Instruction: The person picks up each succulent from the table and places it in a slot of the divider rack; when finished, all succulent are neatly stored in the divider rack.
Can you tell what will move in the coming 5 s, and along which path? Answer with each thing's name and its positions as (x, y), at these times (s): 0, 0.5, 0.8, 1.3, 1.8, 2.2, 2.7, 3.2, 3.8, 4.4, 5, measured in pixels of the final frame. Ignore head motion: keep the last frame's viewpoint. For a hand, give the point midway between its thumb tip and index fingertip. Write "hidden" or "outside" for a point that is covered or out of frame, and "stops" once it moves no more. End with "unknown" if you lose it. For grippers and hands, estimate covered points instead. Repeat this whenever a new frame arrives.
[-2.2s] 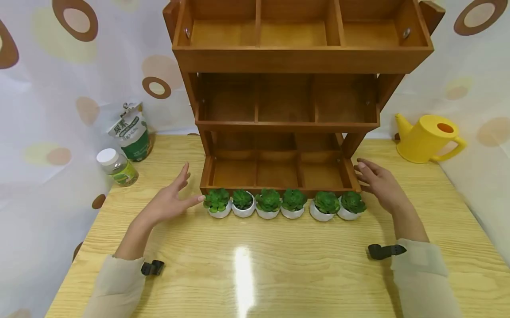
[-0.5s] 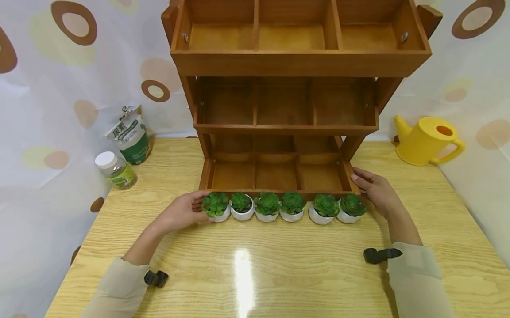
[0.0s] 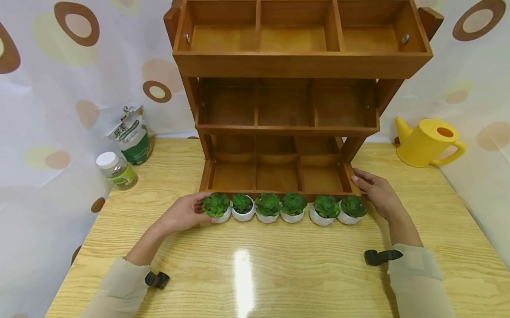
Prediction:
green succulent in white pot: (218, 208) (216, 207) (215, 204) (212, 188) (220, 171) (228, 168) (235, 169) stops
left hand: (225, 206) (224, 204) (223, 201) (218, 185) (225, 170) (233, 167) (240, 168) (241, 170) (242, 170) (240, 168) (231, 170)

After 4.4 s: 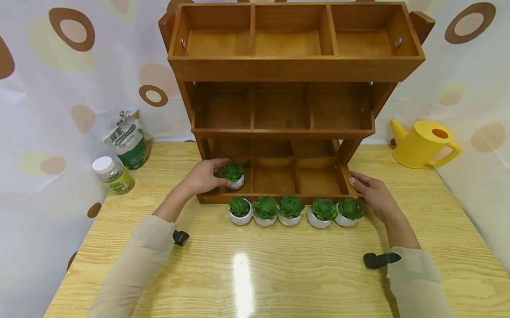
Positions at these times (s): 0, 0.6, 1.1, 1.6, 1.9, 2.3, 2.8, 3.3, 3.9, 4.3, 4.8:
small dark succulent in white pot: (241, 210) (241, 210) (241, 210) (241, 210) (241, 210) (241, 210) (240, 212) (240, 215) (241, 215) (240, 207) (249, 189)
left hand: (238, 171) (227, 173) (221, 186) (232, 204) (235, 207) (239, 207) (244, 207) (250, 212) (250, 210) (248, 203) (255, 187)

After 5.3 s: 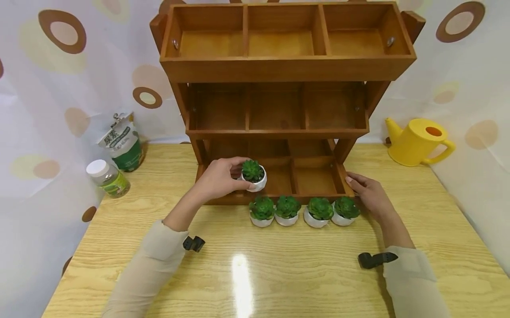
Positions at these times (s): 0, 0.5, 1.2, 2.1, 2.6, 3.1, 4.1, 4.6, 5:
small dark succulent in white pot: (253, 176) (257, 169) (268, 170) (274, 172) stops
left hand: (260, 174) (262, 167) (275, 167) (280, 170) (283, 171) (282, 172) (274, 166) (259, 174) (253, 189)

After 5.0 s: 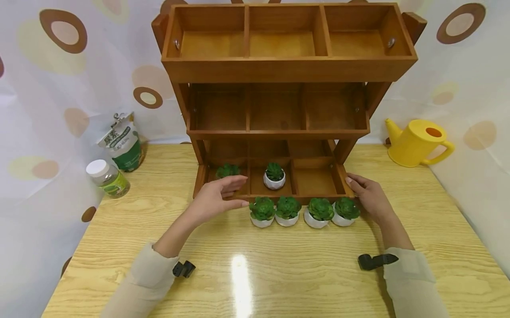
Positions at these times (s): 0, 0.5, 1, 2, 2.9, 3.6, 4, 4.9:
green succulent in white pot: (262, 212) (262, 212) (262, 212) (264, 213) (262, 216) (265, 198) (275, 185) (299, 170)
left hand: (254, 190) (258, 205) (262, 209) (269, 210) (267, 212) (269, 196) (278, 184) (302, 168)

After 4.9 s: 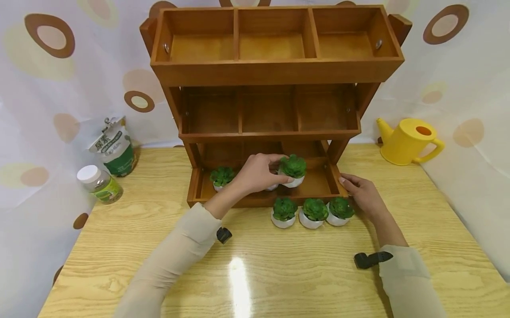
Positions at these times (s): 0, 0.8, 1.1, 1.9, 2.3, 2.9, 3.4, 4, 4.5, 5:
green succulent in white pot: (292, 170) (310, 169) (316, 169) (318, 177) (314, 178) stops
left hand: (295, 169) (314, 166) (319, 168) (320, 174) (318, 173) (315, 168) (288, 181) (283, 204) (278, 210) (283, 208)

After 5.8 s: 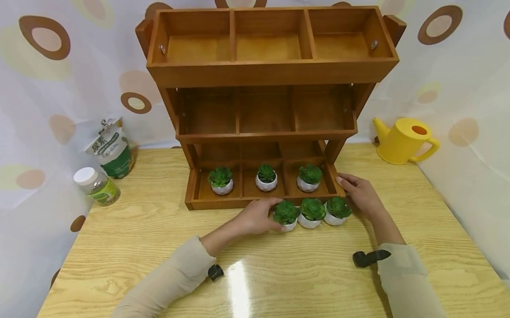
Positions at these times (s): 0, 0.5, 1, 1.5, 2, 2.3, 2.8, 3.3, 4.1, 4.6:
green succulent in white pot: (285, 216) (287, 216) (279, 201) (264, 178) (244, 148) (225, 128) (206, 116) (207, 115) (208, 117) (206, 120)
left hand: (290, 212) (292, 213) (282, 197) (269, 177) (249, 148) (233, 130) (214, 116) stops

